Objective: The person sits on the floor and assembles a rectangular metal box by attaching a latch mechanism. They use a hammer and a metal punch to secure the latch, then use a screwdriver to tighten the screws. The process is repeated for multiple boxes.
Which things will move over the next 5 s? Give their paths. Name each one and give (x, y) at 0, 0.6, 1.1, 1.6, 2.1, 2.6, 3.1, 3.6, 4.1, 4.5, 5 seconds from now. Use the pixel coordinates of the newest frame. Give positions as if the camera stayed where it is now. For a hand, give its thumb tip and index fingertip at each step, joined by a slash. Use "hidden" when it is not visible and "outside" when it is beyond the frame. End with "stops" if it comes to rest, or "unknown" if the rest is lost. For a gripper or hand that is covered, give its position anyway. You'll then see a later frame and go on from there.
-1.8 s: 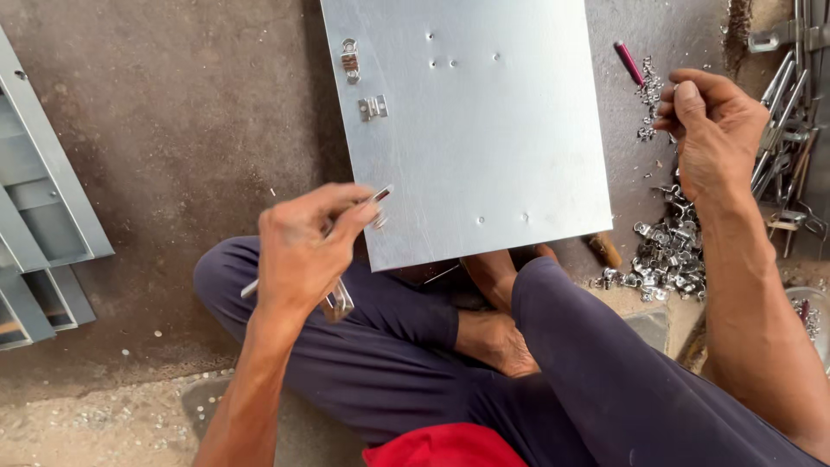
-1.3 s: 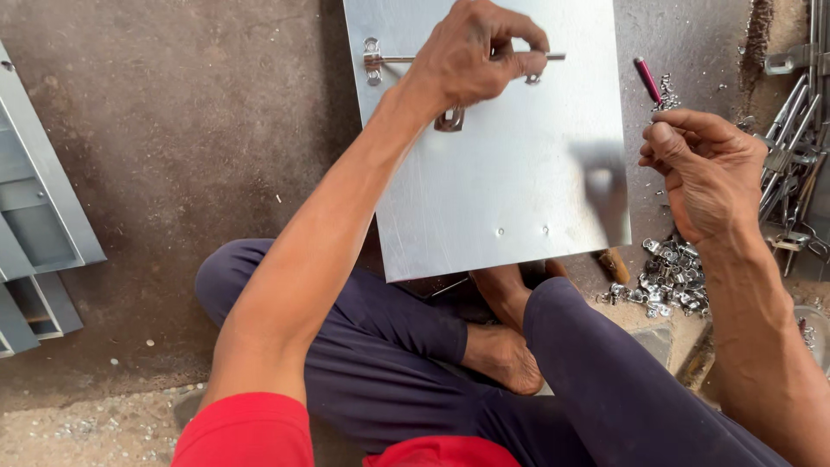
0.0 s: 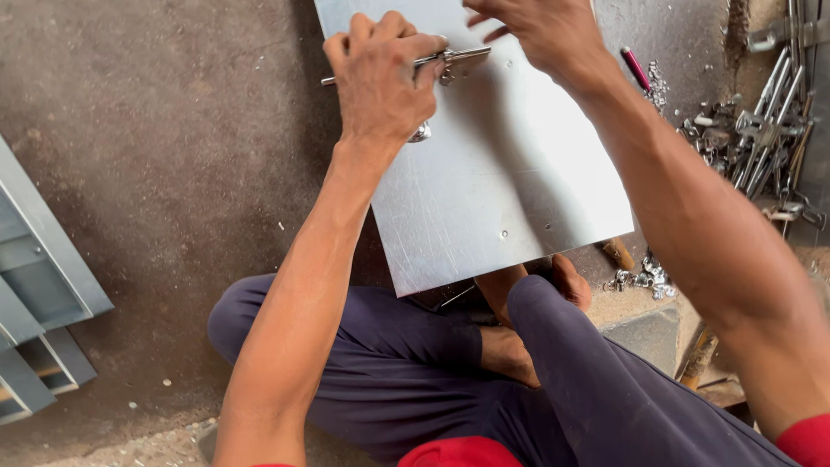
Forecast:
rectangular sheet-metal panel: (477, 130) (477, 130) (477, 130) (476, 131) (575, 110) (585, 44) (455, 92) (445, 79) (376, 37) (406, 65) (397, 92)
steel sliding bolt latch: (409, 67) (412, 69) (412, 67) (407, 68) outside (562, 117) (528, 194) (525, 177) (434, 128) (468, 187) (479, 213)
wooden-handled hammer: (617, 252) (617, 252) (617, 252) (617, 252) (617, 252) (617, 252) (617, 252) (617, 252) (617, 252) (606, 214) (632, 250)
left hand: (438, 63)/(439, 50) (443, 57)/(444, 48) (443, 63)/(442, 44) (374, 83)/(332, 47) (630, 160)/outside (512, 172)/(586, 109) (428, 175)/(442, 173) (396, 134)/(431, 107) (326, 79)/(355, 45) (375, 134)/(405, 100) (396, 150)/(425, 124)
right hand: outside (462, 65)/(477, 27) (463, 61)/(481, 25) (455, 66)/(459, 46) outside (656, 62)/(590, 44) (534, 110)/(499, 116) (529, 125)/(500, 109) (427, 107)/(453, 81) (545, 170)/(570, 137) (644, 284)/(632, 262)

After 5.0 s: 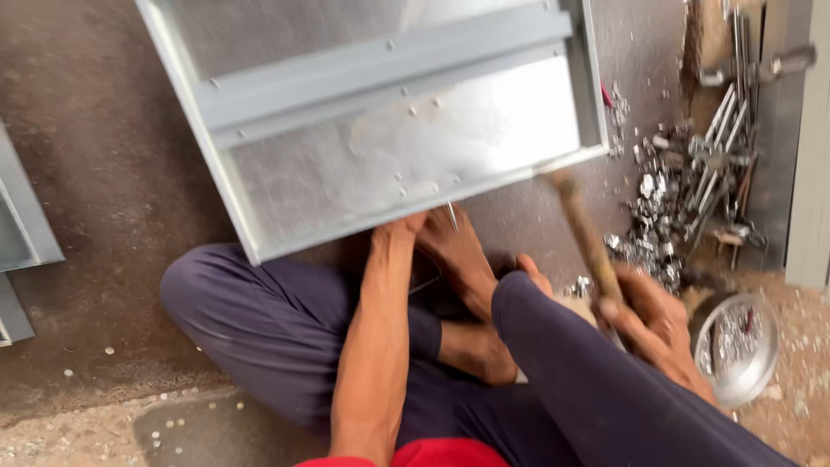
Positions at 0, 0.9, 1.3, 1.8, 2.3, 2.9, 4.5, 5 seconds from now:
rectangular sheet-metal panel: (383, 91) (384, 73) (381, 73) (458, 66) (446, 46) (457, 61) hidden hidden
steel sliding bolt latch: (451, 214) (444, 203) (445, 206) (492, 202) (487, 191) (487, 191) hidden hidden
wooden-handled hammer: (586, 244) (496, 148) (586, 107) (629, 94) (603, 79) (504, 130) (554, 189) (554, 189)
left hand: (377, 149)/(408, 127) (372, 127)/(401, 110) (373, 133)/(403, 118) (415, 144)/(453, 125) (456, 185)/(457, 158) (411, 152)/(470, 110) unknown
right hand: (602, 291)/(593, 272) (418, 226)/(402, 208) (534, 200)/(555, 183) (562, 175)/(592, 167) (551, 158)/(582, 146) (538, 184)/(535, 213) (528, 78)/(527, 68) (587, 88)/(588, 76)

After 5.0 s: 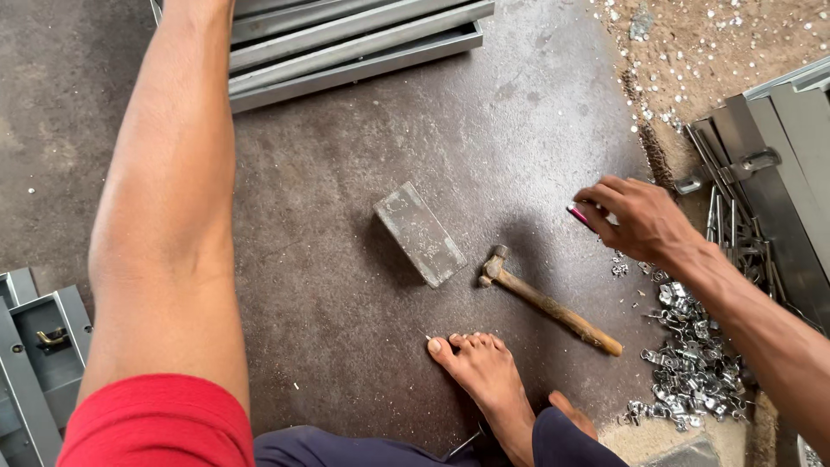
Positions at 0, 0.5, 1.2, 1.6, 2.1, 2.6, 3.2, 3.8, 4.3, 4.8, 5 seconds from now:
wooden-handled hammer: (547, 305) (547, 305) (547, 305) (547, 305) (547, 305) (547, 305) (679, 389) (686, 353) (703, 362) stops
gray metal block: (419, 235) (419, 235) (450, 321) hidden hidden hidden hidden hidden hidden hidden hidden
rectangular sheet-metal panel: hidden hidden (735, 168) (415, 277) (409, 248) (422, 256) stops
steel sliding bolt latch: hidden hidden hidden hidden hidden hidden hidden hidden hidden (714, 223) (747, 269)
small steel latch brackets: hidden hidden hidden hidden hidden (643, 341) (648, 340) (651, 372) (653, 400) (537, 361) (493, 350)
right hand: (576, 212)/(574, 200) outside (507, 248)/(511, 238) (520, 237)/(522, 233) (535, 267)/(534, 278) (609, 297)/(609, 287) (643, 403)/(651, 377) (660, 369)/(674, 340) (599, 398)/(612, 376) (481, 320)/(476, 298) (473, 313)/(476, 303)

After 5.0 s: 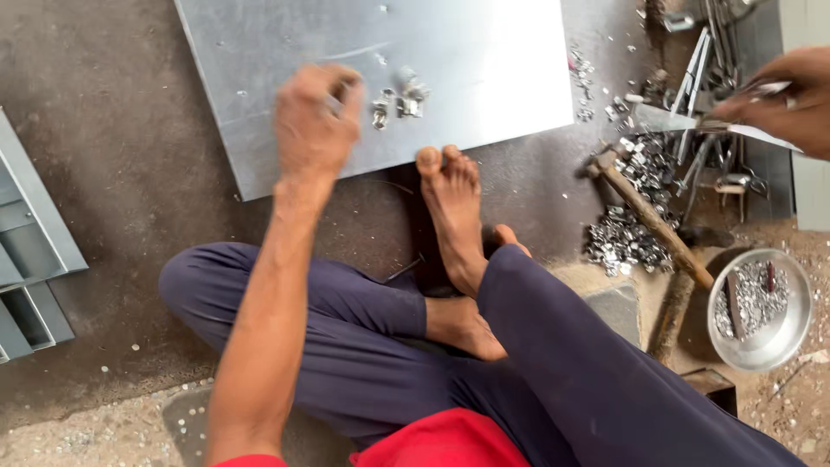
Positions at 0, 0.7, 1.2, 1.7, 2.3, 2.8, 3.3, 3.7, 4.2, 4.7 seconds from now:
steel sliding bolt latch: (713, 126) (494, 88) (460, 176) (455, 198) (442, 94) (410, 130) (413, 134) (411, 138) (408, 138) (418, 131)
small steel latch brackets: (402, 101) (402, 101) (432, 50) (422, 89) (475, 39) (393, 81) (386, 83) (394, 81) (384, 73) (387, 73)
left hand: (368, 96)/(361, 77) (403, 117)/(400, 103) (442, 73)/(444, 52) (426, 108)/(449, 114) (432, 149)/(426, 129) (390, 178)/(385, 160) (397, 157)/(393, 141) (398, 86)/(378, 78) (404, 134)/(370, 53) (416, 136)/(395, 53)
right hand: (434, 169)/(440, 164) (488, 128)/(477, 137) (494, 166)/(498, 187) (485, 186)/(478, 198) (466, 132)/(444, 123) (443, 128)/(429, 113) (450, 149)/(428, 124) (453, 148)/(423, 125) (587, 42)/(588, 4) (478, 130)/(483, 118)

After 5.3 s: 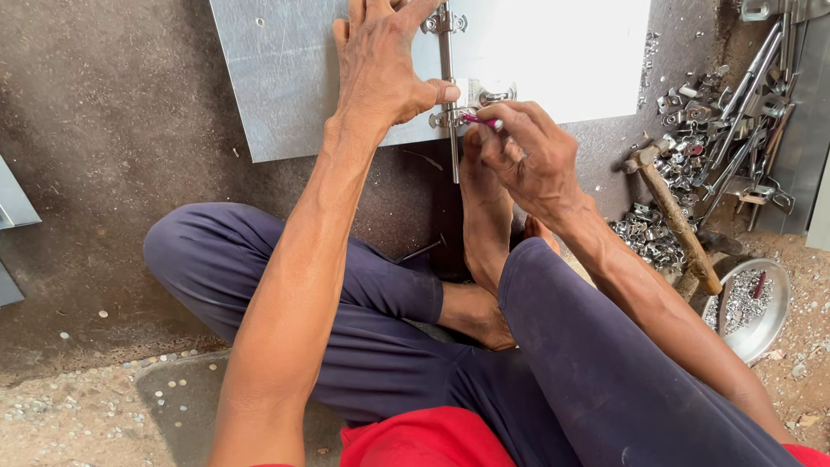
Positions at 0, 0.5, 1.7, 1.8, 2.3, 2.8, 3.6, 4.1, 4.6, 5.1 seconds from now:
steel sliding bolt latch: (453, 93) (456, 91) (454, 92) (454, 91) (452, 94) (440, 96) (444, 102) (441, 101) (430, 112) (404, 149)
pink marker pen: (481, 121) (456, 123) (457, 19) (452, 19) (545, 110) (450, 134) (511, 113) (510, 93) (556, 160) hidden
left hand: (455, 97)/(444, 1) (454, 94)/outside (449, 100)/outside (448, 100)/outside (454, 100)/outside (399, 56)/(396, 57) (480, 117)/(480, 87) (477, 112)/(478, 88) (430, 83)/(427, 22) (404, 189)/(413, 154)
right hand: (480, 134)/(485, 114) (462, 135)/(457, 117) (461, 24)/(459, 9) (453, 28)/(451, 9) (556, 97)/(540, 100) (479, 122)/(467, 107) (505, 128)/(510, 109) (499, 103)/(503, 87) (554, 181)/(563, 158) (571, 141)/(579, 138)

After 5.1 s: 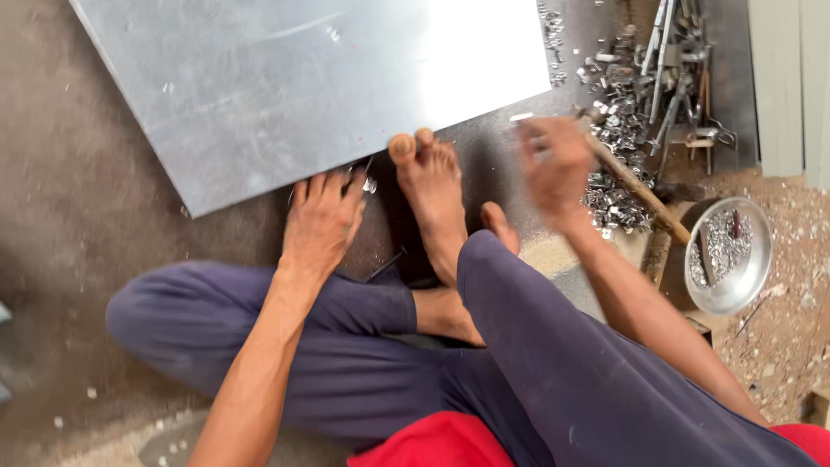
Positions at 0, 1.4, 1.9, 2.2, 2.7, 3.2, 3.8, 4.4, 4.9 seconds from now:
wooden-handled hammer: (630, 182) (610, 158) (589, 166) (510, 171) (592, 218) (473, 169) (571, 179) (548, 125) (570, 136)
steel sliding bolt latch: (357, 171) (339, 204) hidden hidden hidden hidden hidden hidden hidden
round-headed steel punch: hidden (381, 261) (362, 115) (362, 117) (369, 112) (367, 116) (394, 109) (411, 61) (397, 59)
left hand: (365, 209)/(364, 174) (381, 259)/(377, 239) (373, 122)/(367, 107) (368, 133)/(356, 99) (367, 124)/(364, 105) (371, 120)/(369, 100) (401, 118)/(399, 106) (409, 73)/(409, 64) (411, 82)/(411, 66)
right hand: (515, 128)/(521, 123) (590, 164)/(609, 141) (607, 215)/(604, 188) (547, 222)/(546, 205) (524, 215)/(532, 209) (514, 201)/(538, 206) (556, 223)/(555, 222) (559, 180)/(570, 191) (575, 191)/(566, 194)

